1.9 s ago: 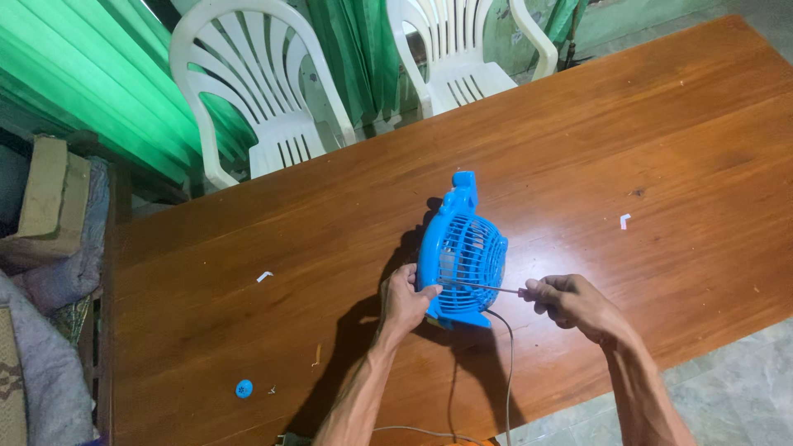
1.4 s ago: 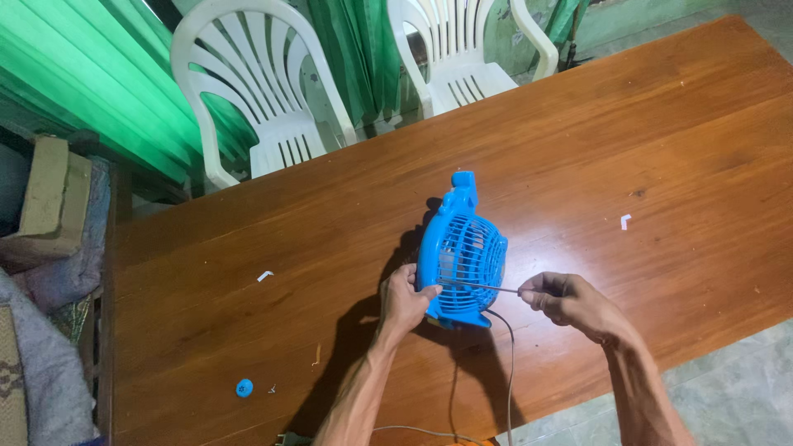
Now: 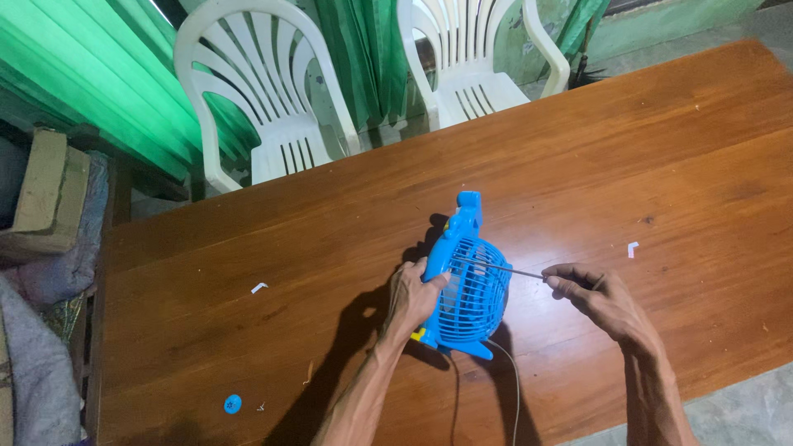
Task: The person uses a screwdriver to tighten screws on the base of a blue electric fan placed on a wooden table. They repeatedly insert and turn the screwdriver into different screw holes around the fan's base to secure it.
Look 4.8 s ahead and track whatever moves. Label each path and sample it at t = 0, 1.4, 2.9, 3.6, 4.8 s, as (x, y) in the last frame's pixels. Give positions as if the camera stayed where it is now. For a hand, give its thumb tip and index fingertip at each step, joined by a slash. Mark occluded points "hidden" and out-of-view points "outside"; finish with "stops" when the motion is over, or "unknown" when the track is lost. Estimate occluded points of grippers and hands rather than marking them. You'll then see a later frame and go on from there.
long red-handled screwdriver: (530, 275) (520, 280) (516, 274) (546, 266) (511, 248)
left hand: (447, 276)/(437, 270) (445, 281)/(439, 269) (442, 283)/(433, 272) (453, 247)/(445, 238) (442, 241)/(439, 239)
right hand: (551, 282)/(546, 275) (546, 282)/(533, 285) (532, 281)/(530, 274) (561, 279)/(556, 266) (526, 261)/(523, 247)

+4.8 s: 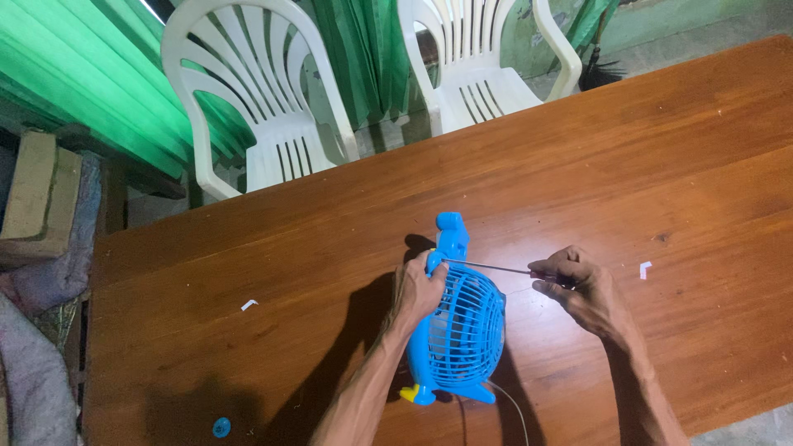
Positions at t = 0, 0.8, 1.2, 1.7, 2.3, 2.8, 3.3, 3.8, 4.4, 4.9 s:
small blue electric fan: (456, 320) (454, 321) (451, 322) (446, 327) (394, 322) (379, 320) stops
long red-handled screwdriver: (518, 271) (513, 269) (510, 266) (505, 264) (467, 295) (439, 335) (434, 351) (449, 365) (429, 396) (399, 408)
left hand: (444, 262)/(441, 258) (441, 264)/(439, 259) (438, 265)/(435, 263) (433, 267)/(430, 260) (376, 268)/(376, 269) (353, 272)/(354, 269) (301, 336)/(302, 327) (238, 422)/(235, 417) (249, 417)/(249, 414) (284, 404)/(281, 405)
right hand: (534, 287)/(531, 271) (537, 269)/(533, 275) (532, 268)/(529, 266) (529, 266)/(525, 264) (490, 298)/(486, 299) (463, 341)/(459, 338) (460, 364)/(456, 358) (474, 383)/(468, 379) (452, 416)/(450, 403) (418, 425)/(420, 414)

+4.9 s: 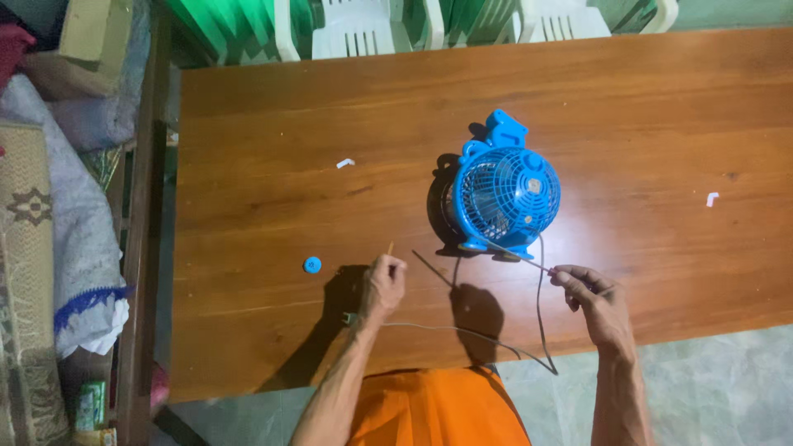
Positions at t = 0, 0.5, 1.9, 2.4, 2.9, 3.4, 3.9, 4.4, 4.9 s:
small blue electric fan: (506, 192) (506, 192) (507, 202) (522, 196) (546, 191) (554, 191) stops
long red-handled screwdriver: (538, 265) (559, 274) (578, 261) (577, 245) (590, 241) (599, 239) (599, 247) (606, 254) (606, 252)
left hand: (402, 264)/(397, 264) (471, 245)/(475, 242) (481, 265)/(463, 257) (493, 251)/(485, 245) (507, 242)/(489, 223) (514, 242)/(495, 222) (519, 243)/(500, 224) (524, 241)/(512, 230) (519, 243)/(506, 233)
right hand: (563, 275)/(556, 272) (581, 284)/(576, 279) (597, 269)/(594, 259) (597, 249)/(591, 242) (612, 246)/(604, 240) (615, 251)/(613, 240) (622, 258)/(620, 249) (624, 270)/(620, 259) (622, 262)/(618, 252)

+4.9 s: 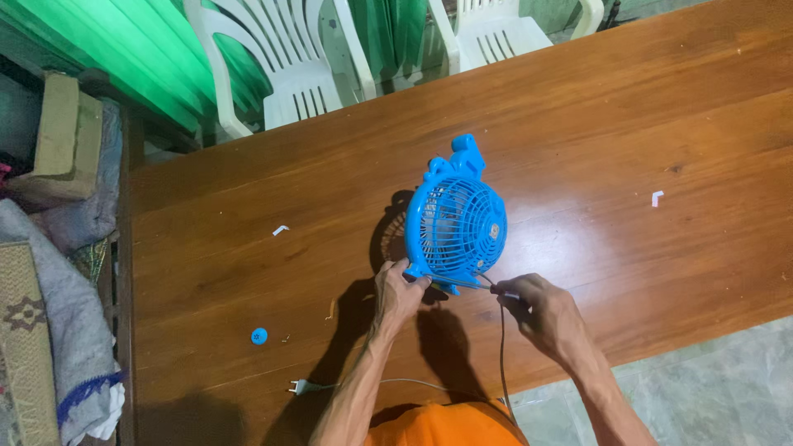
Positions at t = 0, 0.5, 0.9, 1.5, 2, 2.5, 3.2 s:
right hand: (501, 297)/(496, 286) (498, 290)/(500, 279) (501, 281)/(506, 285) (502, 282)/(505, 278) (495, 278)/(496, 278) (493, 279)/(502, 287) (485, 286)/(489, 271)

